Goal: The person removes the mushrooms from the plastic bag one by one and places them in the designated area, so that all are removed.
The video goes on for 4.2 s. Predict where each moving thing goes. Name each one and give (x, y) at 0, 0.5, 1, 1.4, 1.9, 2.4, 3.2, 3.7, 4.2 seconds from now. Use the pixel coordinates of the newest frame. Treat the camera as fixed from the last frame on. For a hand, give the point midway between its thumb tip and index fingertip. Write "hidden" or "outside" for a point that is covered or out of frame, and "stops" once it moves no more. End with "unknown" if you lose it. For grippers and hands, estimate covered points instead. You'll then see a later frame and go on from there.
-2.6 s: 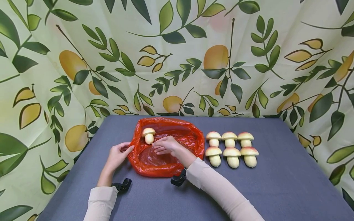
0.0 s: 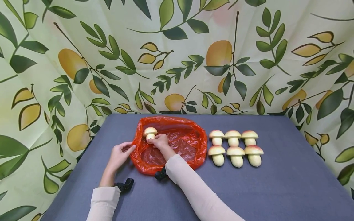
cream toy mushroom with red-tinged cap: (150, 134) (152, 134) (154, 134) (154, 135) (156, 136) (155, 136) (159, 142) (161, 147) (165, 148)
right hand: (150, 140) (152, 139) (154, 140) (155, 141) (158, 141) (156, 142) (160, 148) (163, 153) (168, 154)

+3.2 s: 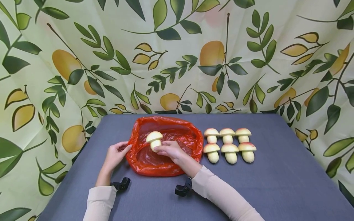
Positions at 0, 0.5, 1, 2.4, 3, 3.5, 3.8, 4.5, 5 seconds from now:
cream toy mushroom with red-tinged cap: (155, 141) (157, 146) (160, 146) (175, 154) (183, 156) (189, 156) (192, 158) (200, 161) (205, 163)
right hand: (156, 147) (159, 152) (163, 153) (178, 161) (185, 163) (191, 165) (194, 166) (202, 169) (208, 172)

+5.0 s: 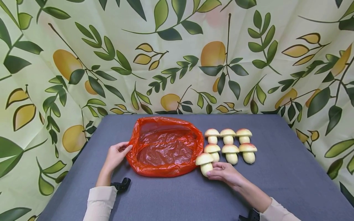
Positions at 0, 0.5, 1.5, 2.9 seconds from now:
cream toy mushroom with red-tinged cap: (205, 164) (209, 167) (216, 171) (219, 171)
right hand: (209, 172) (213, 176) (221, 181) (222, 181)

